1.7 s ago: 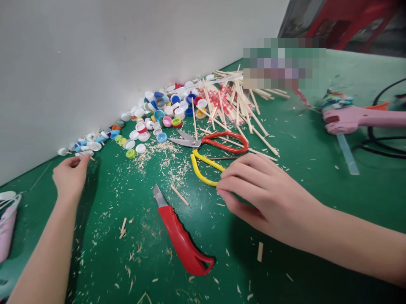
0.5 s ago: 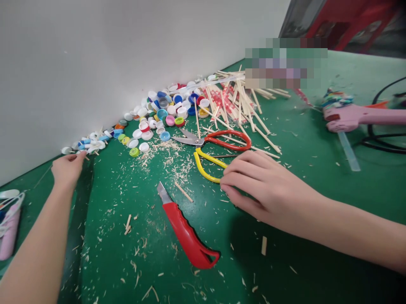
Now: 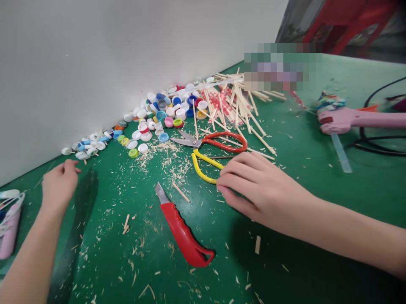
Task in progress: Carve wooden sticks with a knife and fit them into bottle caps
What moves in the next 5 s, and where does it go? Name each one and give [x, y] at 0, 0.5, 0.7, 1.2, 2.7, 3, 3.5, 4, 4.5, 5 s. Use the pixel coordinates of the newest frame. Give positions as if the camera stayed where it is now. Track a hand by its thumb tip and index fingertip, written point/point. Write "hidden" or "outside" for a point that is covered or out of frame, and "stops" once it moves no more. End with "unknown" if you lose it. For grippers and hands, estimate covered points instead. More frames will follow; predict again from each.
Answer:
red utility knife: [183, 231] [183, 231] [183, 231] [183, 231] [212, 199] [213, 208] [211, 208] [207, 207] [207, 208] [207, 210]
short wooden stick: [181, 193] [181, 193] [181, 193] [181, 193] [179, 188] [185, 195] [186, 162] [209, 129] hidden hidden
left hand: [75, 164]/[84, 169] [135, 219]/[140, 205] [130, 223]/[135, 210] [115, 225]/[120, 211] [170, 184]/[181, 184] [176, 186]/[178, 190] [176, 161]/[178, 164] [202, 125]/[196, 132] [198, 118]/[201, 119] [199, 120]/[198, 121]
right hand: [222, 185]/[220, 189] [218, 196]/[217, 196] [214, 199]/[213, 197] [210, 203]/[202, 200] [239, 200]/[219, 198] [230, 215]/[224, 211] [229, 217]/[221, 206] [230, 210]/[225, 210] [220, 215]/[224, 209] [215, 218]/[227, 211]

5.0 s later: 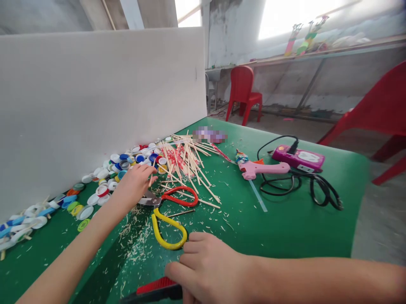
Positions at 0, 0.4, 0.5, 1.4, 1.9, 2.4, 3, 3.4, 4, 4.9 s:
red utility knife: [162, 291] [163, 286] [164, 286] [164, 281] [163, 281] [162, 280] hidden hidden hidden [158, 290]
long wooden stick: [152, 171] [151, 168] [151, 166] [162, 143] [143, 128] [135, 133] [163, 163] [163, 163] [163, 163] hidden
long wooden stick: hidden hidden hidden hidden hidden hidden hidden [177, 143] [167, 117] [38, 297]
left hand: [156, 177]/[156, 176] [149, 176]/[153, 173] [148, 176]/[154, 172] [166, 148]/[170, 147] [146, 129]/[148, 127] [138, 129]/[140, 129] [169, 139]/[166, 134] [176, 140]/[175, 136] [161, 124]/[163, 124] [11, 280]/[26, 296]
right hand: [170, 301]/[183, 283] [179, 287]/[183, 281] [179, 286]/[183, 281] [175, 287]/[182, 278] [174, 286]/[179, 277] [175, 284]/[181, 277] [172, 282]/[186, 277] [175, 276]/[192, 276] [177, 283]/[183, 276] outside/[155, 296]

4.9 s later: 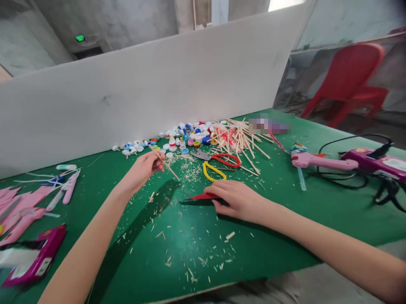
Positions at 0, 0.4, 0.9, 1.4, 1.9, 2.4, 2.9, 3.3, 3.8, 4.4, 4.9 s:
red utility knife: [204, 198] [200, 203] [176, 208] [184, 215] [189, 207] [195, 205] [205, 208] stops
scissors with red and yellow handles: [214, 163] [214, 163] [214, 163] [214, 163] [214, 163] [214, 163] [214, 163] [211, 163] [217, 160] [266, 137] [211, 178]
long wooden stick: [165, 164] [162, 174] [162, 170] [159, 176] [142, 159] [144, 158] [164, 158] [177, 170] [161, 171] [165, 170] [161, 168]
left hand: [159, 153]/[163, 160] [154, 148]/[161, 167] [166, 157]/[167, 155] [146, 148]/[152, 164] [128, 143]/[130, 153] [120, 139]/[133, 153] [157, 150]/[165, 156] [171, 167]/[178, 169] [147, 166]/[156, 171] [166, 174]/[167, 168] [165, 177]/[167, 179]
right hand: [213, 200]/[205, 195] [212, 195]/[197, 186] [194, 195]/[181, 189] [199, 201]/[190, 193] [203, 195]/[193, 187] [203, 186]/[200, 182] [217, 168]/[219, 159] [214, 167]/[216, 158] [215, 159]/[215, 156] [237, 138]/[233, 137] [201, 190]/[208, 168]

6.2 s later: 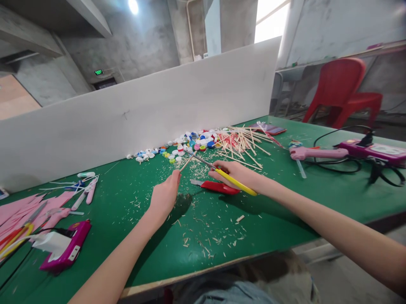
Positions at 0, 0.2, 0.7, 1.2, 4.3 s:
scissors with red and yellow handles: [220, 172] [220, 173] [220, 174] [219, 180] [212, 183]
long wooden stick: [183, 168] [187, 170] [188, 170] [191, 172] [190, 176]
left hand: [177, 178]/[176, 177] [179, 182]/[179, 180] [182, 181]/[183, 177] [188, 180]/[189, 178] [192, 177]/[192, 185]
right hand: [206, 175]/[211, 173] [207, 176]/[210, 172] [206, 176]/[210, 174] [205, 180]/[209, 179] [202, 188]/[202, 181]

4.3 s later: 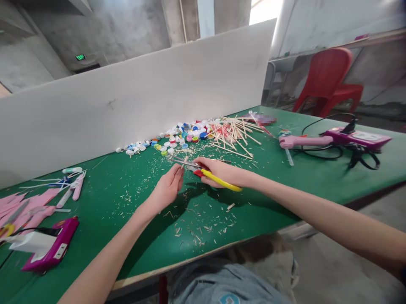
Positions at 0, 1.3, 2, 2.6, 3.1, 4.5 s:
long wooden stick: [182, 166] [180, 169] [173, 177] [169, 184] [170, 186] [172, 181]
left hand: [183, 167]/[184, 176] [175, 168]/[163, 162] [207, 143]/[179, 153] [206, 144]/[177, 159] [202, 143]/[180, 158] [202, 142]/[184, 154]
right hand: [194, 178]/[194, 171] [198, 168]/[200, 162] [205, 165]/[199, 158] [194, 172]/[197, 163] [195, 174]/[198, 168] [194, 170]/[201, 166]

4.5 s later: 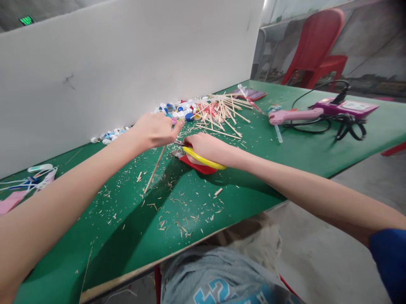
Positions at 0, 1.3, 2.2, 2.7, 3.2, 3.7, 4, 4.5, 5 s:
scissors with red and yellow handles: [188, 151] [191, 147] [213, 133] stops
long wooden stick: [155, 170] [164, 148] [149, 146] [165, 153] [166, 156] [155, 136] [154, 144] [157, 148] [159, 149]
left hand: [186, 122]/[166, 138] [161, 150]/[163, 162] [146, 151]/[149, 155] [159, 160]/[160, 160] [166, 157]/[160, 164] [156, 140]/[156, 147] [152, 148]/[152, 155] [155, 152]/[153, 158] [158, 154]/[155, 160]
right hand: [179, 155]/[187, 151] [179, 165]/[180, 136] [205, 135]/[209, 128] [176, 155]/[176, 141] [175, 151]/[182, 150] [171, 166]/[172, 156] [194, 121]/[196, 125] [195, 127]/[204, 133] [174, 149]/[187, 154]

